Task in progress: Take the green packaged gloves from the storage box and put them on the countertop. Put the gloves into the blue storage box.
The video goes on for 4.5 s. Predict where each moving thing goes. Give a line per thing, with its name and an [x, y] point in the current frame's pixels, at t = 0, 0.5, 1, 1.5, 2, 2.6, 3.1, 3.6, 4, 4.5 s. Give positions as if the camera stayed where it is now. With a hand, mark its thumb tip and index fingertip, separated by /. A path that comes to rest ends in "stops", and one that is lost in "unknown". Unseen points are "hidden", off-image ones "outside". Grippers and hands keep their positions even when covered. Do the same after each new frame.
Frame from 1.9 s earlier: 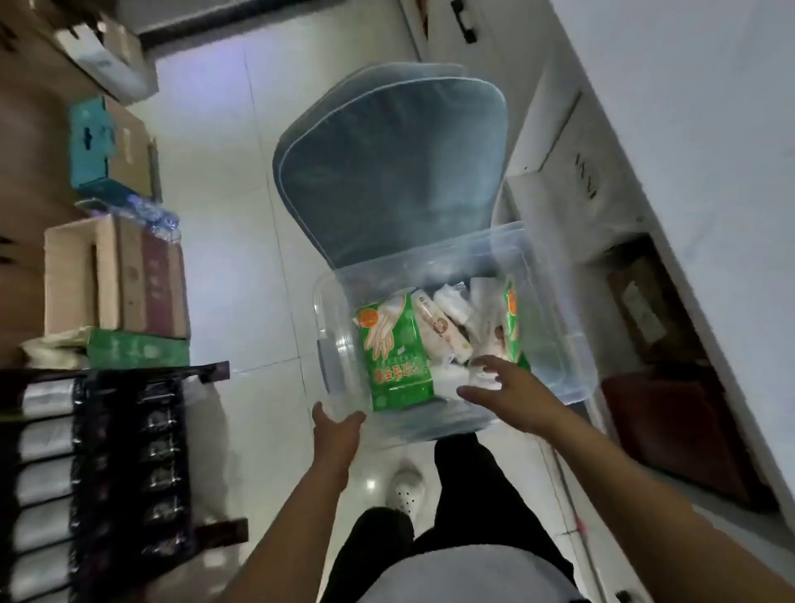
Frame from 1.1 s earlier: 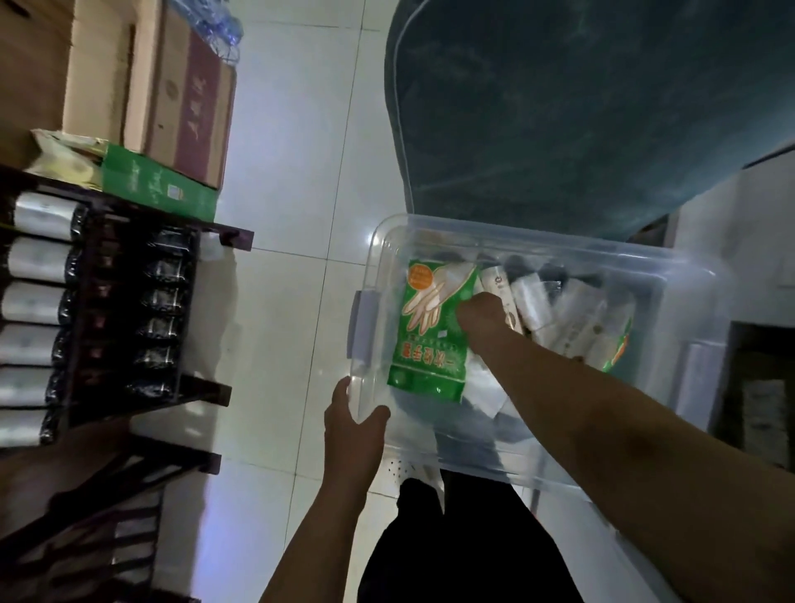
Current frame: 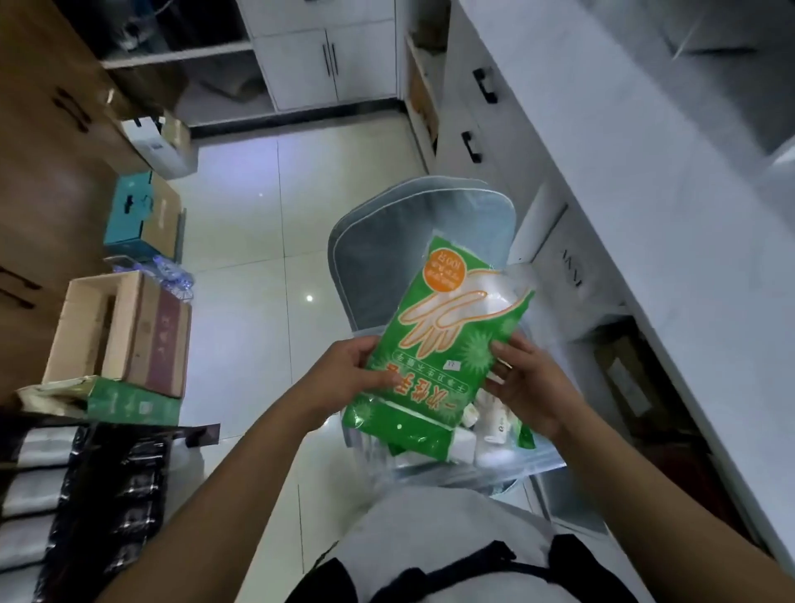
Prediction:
green glove packet: [437, 348] [384, 456] [384, 501] [550, 420] outside outside outside stops
green glove packet: [525, 434] [525, 434] [525, 434] [525, 434] [525, 434] [525, 434] [525, 434] [525, 434] [520, 400] [523, 397]
left hand: [402, 384]/[405, 357] [364, 438]/[381, 428] [336, 464]/[365, 417] [475, 483]/[485, 444] [739, 489]/[779, 473] outside [508, 434]/[486, 397] [511, 389]/[491, 375] [516, 357]/[513, 353] [511, 378]/[519, 369]
right hand: [489, 347]/[479, 327] [425, 435]/[410, 384] [411, 483]/[405, 467] [610, 496]/[595, 469] outside outside [609, 470]/[605, 427] [551, 510]/[556, 484] [565, 570]/[574, 550] [571, 514]/[575, 505]

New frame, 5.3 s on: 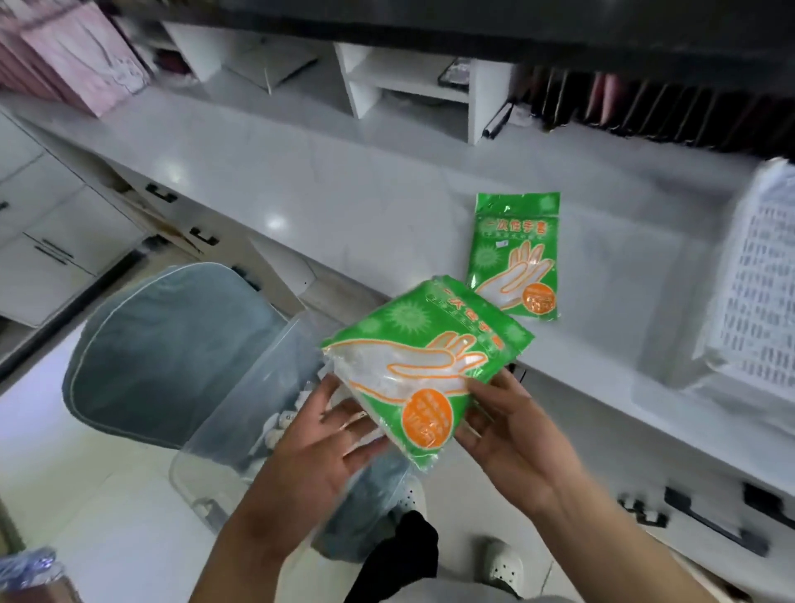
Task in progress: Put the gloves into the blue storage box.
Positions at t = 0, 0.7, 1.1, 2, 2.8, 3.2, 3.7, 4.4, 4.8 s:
green glove packet: [515, 252] [515, 252] [515, 252] [518, 245] outside outside outside outside outside
green glove packet: [425, 363] [548, 381] [522, 270] [518, 244] outside outside outside outside outside
left hand: [370, 423]/[358, 366] [485, 390]/[489, 346] [482, 276]/[481, 245] [491, 249]/[496, 235] outside outside outside outside outside
right hand: [461, 387]/[456, 359] [594, 397]/[578, 354] [544, 278]/[561, 247] [548, 264]/[557, 238] outside outside outside outside outside

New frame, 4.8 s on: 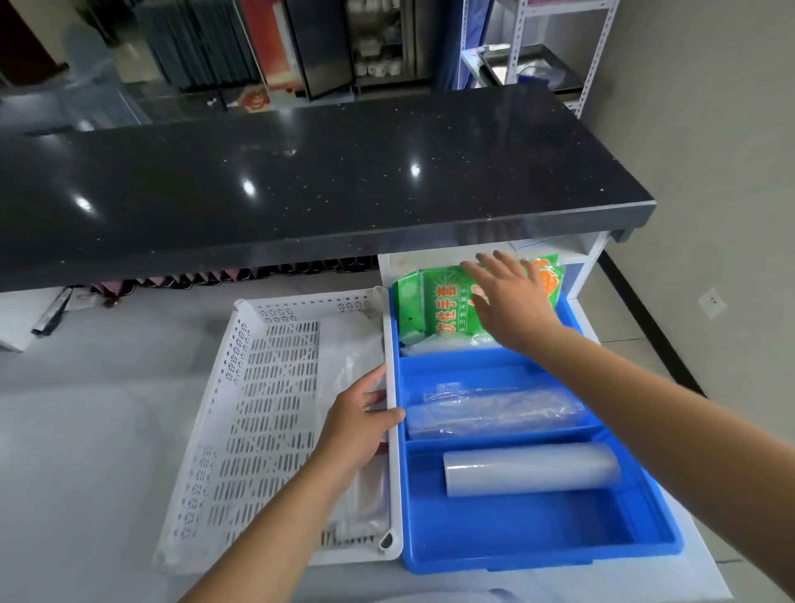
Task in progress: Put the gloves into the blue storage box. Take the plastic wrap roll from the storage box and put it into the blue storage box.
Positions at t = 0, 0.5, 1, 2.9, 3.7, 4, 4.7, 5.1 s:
left hand: [402, 411]/[394, 361] [400, 410]/[394, 361] [386, 398]/[377, 360] outside outside outside outside outside
right hand: [475, 297]/[465, 261] [452, 320]/[453, 280] [407, 383]/[412, 345] outside outside outside outside outside

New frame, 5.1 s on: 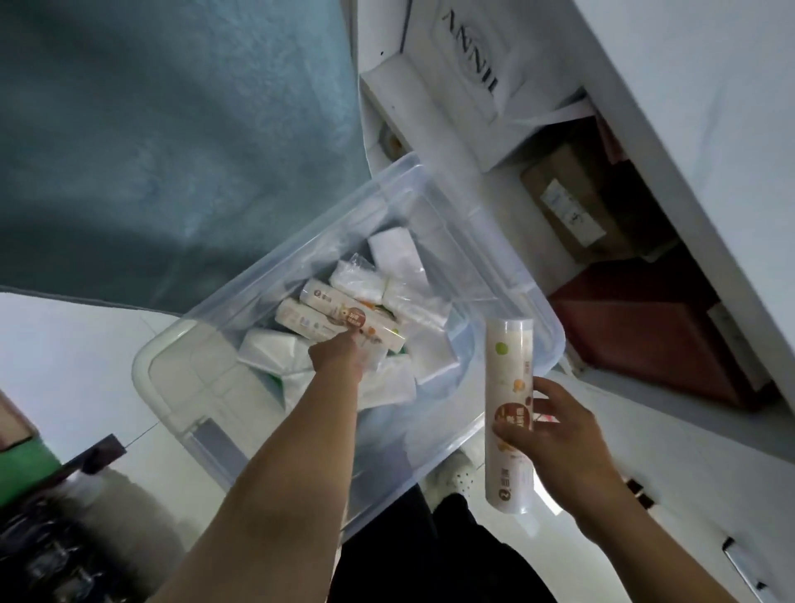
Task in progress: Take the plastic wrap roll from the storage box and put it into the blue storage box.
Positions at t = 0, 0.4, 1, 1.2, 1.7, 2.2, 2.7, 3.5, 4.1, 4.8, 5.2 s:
plastic wrap roll: [509, 414] [536, 415] outside outside outside outside outside outside outside stops
plastic wrap roll: [320, 328] [388, 396] hidden hidden hidden hidden outside outside outside outside outside
left hand: [363, 327]/[344, 344] [379, 365]/[364, 348] outside outside outside outside outside outside outside outside outside
right hand: [497, 426]/[509, 388] [531, 439]/[545, 394] outside outside outside outside outside outside outside outside outside

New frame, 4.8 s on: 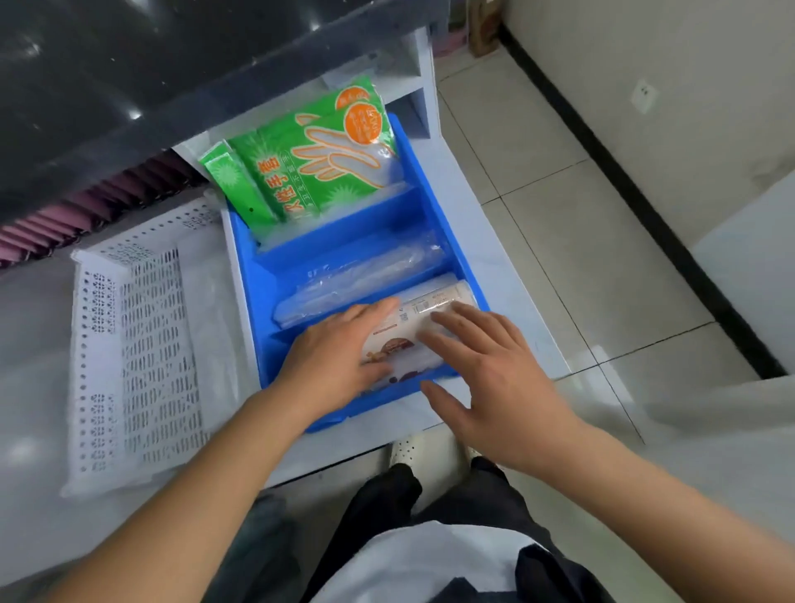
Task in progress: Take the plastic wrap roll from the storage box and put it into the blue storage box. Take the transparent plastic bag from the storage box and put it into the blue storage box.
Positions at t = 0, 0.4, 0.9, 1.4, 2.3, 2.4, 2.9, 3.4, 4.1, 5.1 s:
left hand: [393, 362]/[395, 290] [375, 364]/[346, 272] outside outside outside outside outside outside outside outside
right hand: [426, 383]/[420, 340] [386, 416]/[381, 359] outside outside outside outside outside outside outside outside

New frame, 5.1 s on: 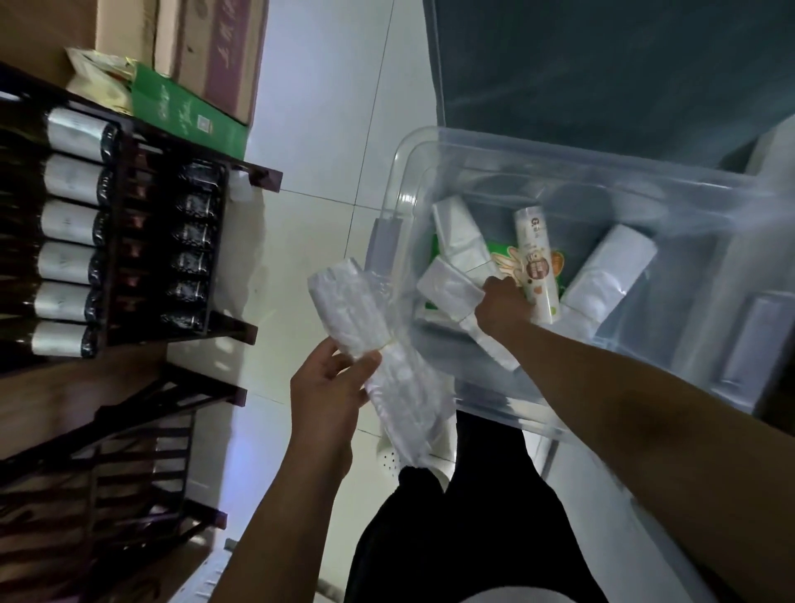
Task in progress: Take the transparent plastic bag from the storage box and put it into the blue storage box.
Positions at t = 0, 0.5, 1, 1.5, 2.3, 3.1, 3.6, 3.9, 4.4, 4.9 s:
bundle of transparent plastic bags: [379, 358] [395, 362] [569, 553] outside outside outside outside outside outside outside
bundle of transparent plastic bags: [467, 308] [496, 316] outside outside outside outside outside hidden outside outside
left hand: [378, 358]/[370, 336] [393, 372]/[391, 343] outside outside outside unknown
right hand: [488, 300]/[489, 290] [517, 327]/[525, 300] outside outside outside unknown

